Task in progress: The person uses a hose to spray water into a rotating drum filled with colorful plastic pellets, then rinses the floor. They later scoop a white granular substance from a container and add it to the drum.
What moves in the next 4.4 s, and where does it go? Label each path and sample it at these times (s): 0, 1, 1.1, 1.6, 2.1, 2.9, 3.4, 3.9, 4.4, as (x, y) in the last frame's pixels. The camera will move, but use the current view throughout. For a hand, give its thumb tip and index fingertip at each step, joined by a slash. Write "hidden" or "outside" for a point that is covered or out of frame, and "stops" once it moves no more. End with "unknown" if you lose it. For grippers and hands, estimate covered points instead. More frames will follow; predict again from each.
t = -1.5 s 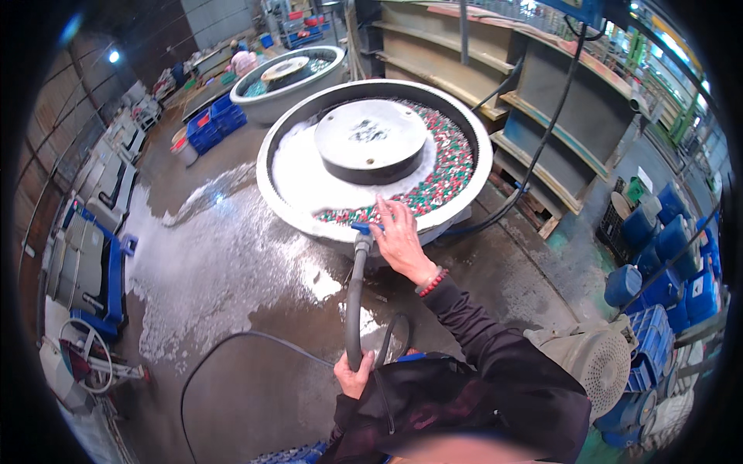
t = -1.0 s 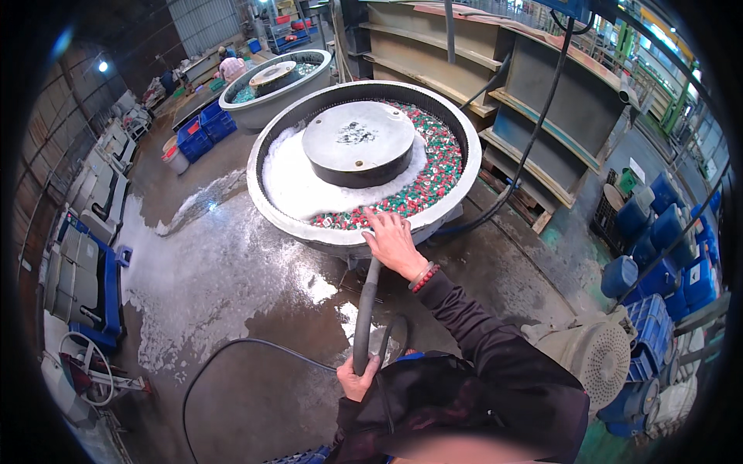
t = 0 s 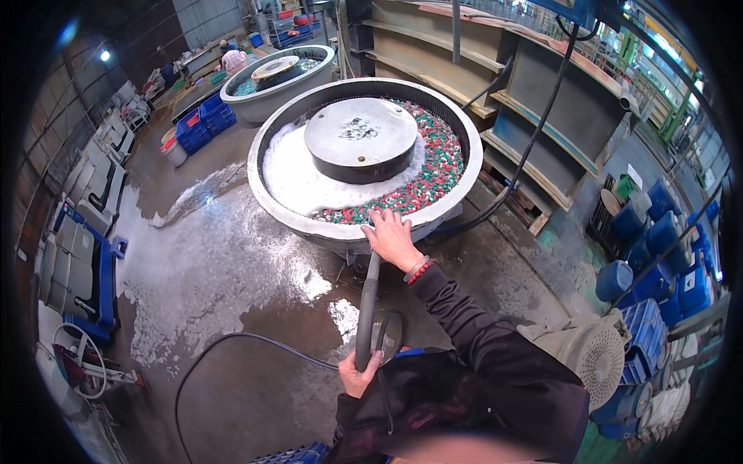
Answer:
grey hose with blue valve: (367, 306) (389, 298) (388, 297) (376, 295) (385, 294) (390, 283) (376, 284) (387, 268) (378, 255)
left hand: (375, 353)/(373, 357) (394, 351)/(388, 348) (393, 351)/(388, 348) (387, 350)/(380, 348) (405, 356)/(397, 352) (422, 352)/(415, 346) (406, 345)/(398, 340) (421, 330)/(412, 326) (413, 310)/(388, 289)
right hand: (365, 230)/(373, 213) (377, 211)/(375, 213) (375, 210)/(372, 213) (370, 210)/(365, 213) (364, 205)/(371, 219) (338, 217)/(335, 219) (326, 220)/(326, 226) (340, 209)/(338, 216) (330, 203)/(328, 209)

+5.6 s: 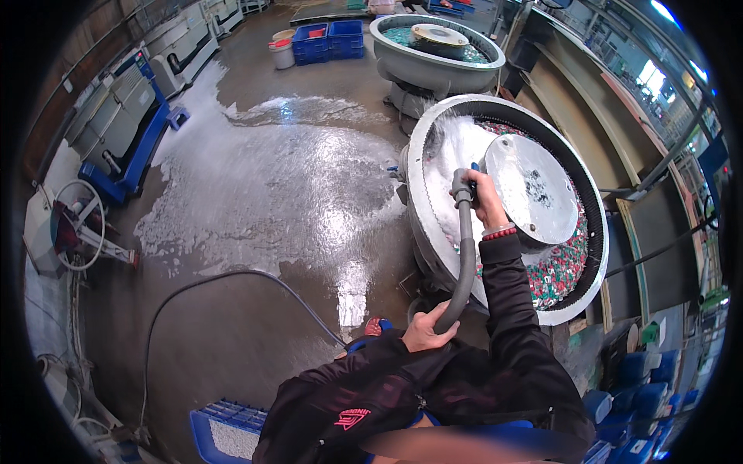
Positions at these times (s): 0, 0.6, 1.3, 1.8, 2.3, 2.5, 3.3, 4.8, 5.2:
grey hose with blue valve: (468, 253) (475, 303) (550, 364) (547, 374) (527, 365) (522, 359) (494, 362) (512, 369) (509, 370)
left hand: (456, 324)/(459, 300) (461, 348)/(468, 323) (534, 413)/(542, 392) (537, 428)/(542, 411) (521, 423)/(523, 408) (511, 421)/(514, 405) (474, 423)/(481, 407) (496, 426)/(502, 415) (495, 427)/(502, 416)
right hand: (464, 178)/(458, 183) (488, 244)/(481, 247) (556, 303)/(543, 303) (543, 307)/(529, 305) (513, 301)/(500, 301) (513, 294)/(501, 295) (500, 286)/(494, 285) (514, 297)/(508, 298) (505, 289)/(495, 288)

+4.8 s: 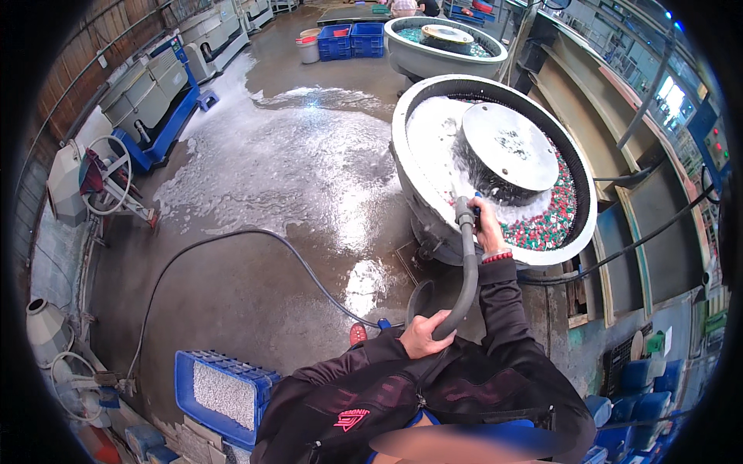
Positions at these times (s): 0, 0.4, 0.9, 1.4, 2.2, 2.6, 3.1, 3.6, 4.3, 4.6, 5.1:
grey hose with blue valve: (470, 269) (466, 267) (458, 260) (463, 267) (510, 307) (478, 275) (472, 265) (453, 266) (470, 275) (468, 273) (458, 267)
left hand: (453, 333)/(459, 315) (452, 334)/(458, 316) (444, 330)/(450, 313) (445, 331)/(451, 314) (478, 359)/(490, 338) (468, 343)/(471, 321) (450, 333)/(454, 309) (436, 325)/(442, 305) (454, 339)/(458, 314) (450, 333)/(451, 308) (441, 324)/(440, 303)
right hand: (471, 201)/(467, 206) (460, 190)/(453, 193) (455, 175)/(447, 178) (467, 190)/(462, 193) (526, 249)/(518, 249) (468, 199)/(464, 203) (474, 195)/(464, 196) (461, 194)/(457, 202) (471, 201)/(465, 207) (477, 197)/(478, 182) (471, 215)/(468, 195)

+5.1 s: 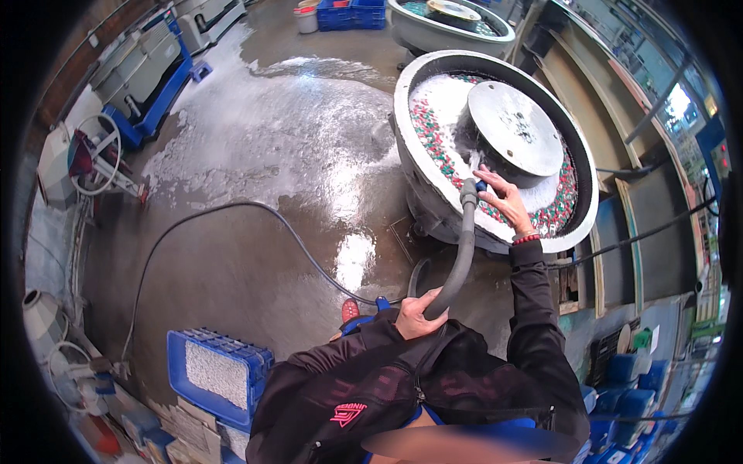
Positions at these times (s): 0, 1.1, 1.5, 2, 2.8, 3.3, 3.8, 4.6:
grey hose with blue valve: (466, 251) (407, 241) (353, 233) (261, 237) (331, 257) (356, 289) (377, 301) (381, 306)
left hand: (446, 310)/(446, 288) (381, 306)/(377, 278) (341, 290)/(343, 274) (283, 263)/(282, 261) (347, 299)/(347, 297) (376, 330)/(376, 327) (391, 341)/(391, 338) (397, 345)/(395, 343)
right hand: (481, 197)/(478, 176) (421, 165)/(425, 159) (452, 213)/(458, 201) (430, 365)/(431, 366) (456, 352)/(454, 349) (471, 346)/(468, 343) (470, 370)/(466, 366) (471, 367)/(467, 362)

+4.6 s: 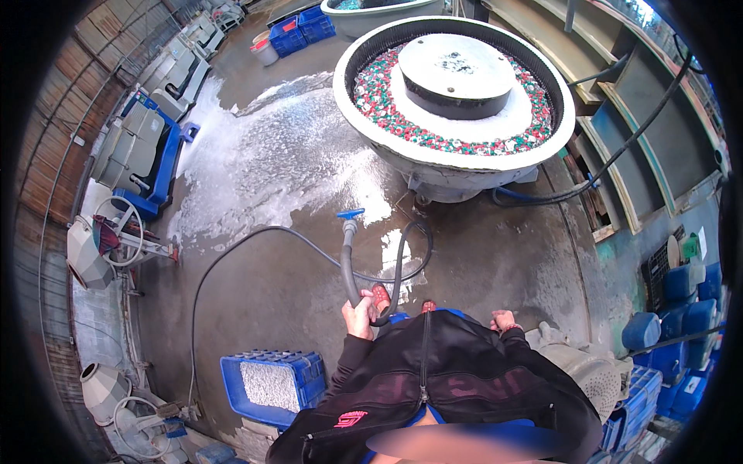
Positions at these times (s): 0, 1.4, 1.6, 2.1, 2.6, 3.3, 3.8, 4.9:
grey hose with blue valve: (346, 262) (371, 249) (370, 251) (372, 253) (378, 253) (394, 255) (399, 256) (409, 252)
left hand: (372, 297)/(370, 295) (384, 292)/(384, 290) (384, 293)/(384, 290) (385, 296)/(385, 293) (389, 297)/(389, 295) (397, 298)/(397, 297) (400, 298)/(401, 297) (409, 298)/(408, 297)
right hand: (497, 317)/(492, 313) (493, 309)/(487, 306) (494, 313)/(489, 310) (492, 307)/(487, 306) (495, 310)/(490, 308) (493, 307)/(490, 307) stops

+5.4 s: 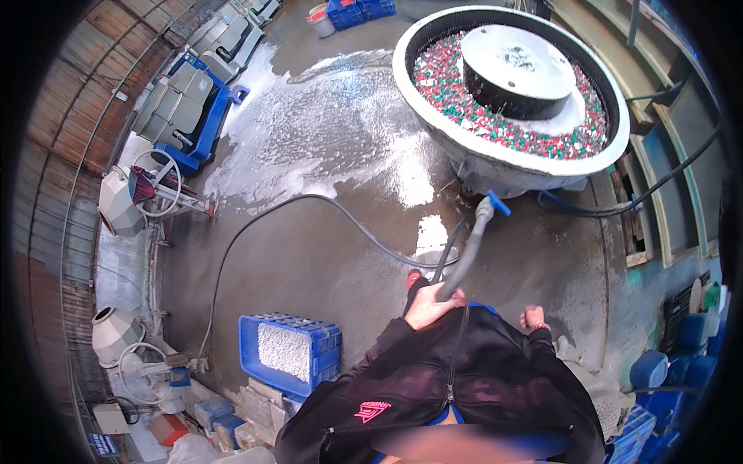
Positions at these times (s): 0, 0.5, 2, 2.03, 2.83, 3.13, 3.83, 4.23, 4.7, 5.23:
grey hose with blue valve: (470, 253) (545, 288) (634, 224) (634, 223) (636, 196) (646, 174) (660, 163) stops
left hand: (457, 302)/(458, 297) (490, 325)/(498, 317) (632, 290)/(635, 277) (634, 290)/(636, 277) (647, 250)/(646, 241) (668, 218)/(656, 187) (679, 207)/(670, 178) stops
right hand: (525, 308)/(522, 309) (583, 236)/(555, 242) (618, 154)/(604, 158) (617, 155)/(604, 158) (619, 143)/(605, 142) (621, 123)/(610, 127) (634, 113)/(627, 116) (631, 114)/(624, 117) (628, 124)/(620, 129) (629, 117)/(622, 120)

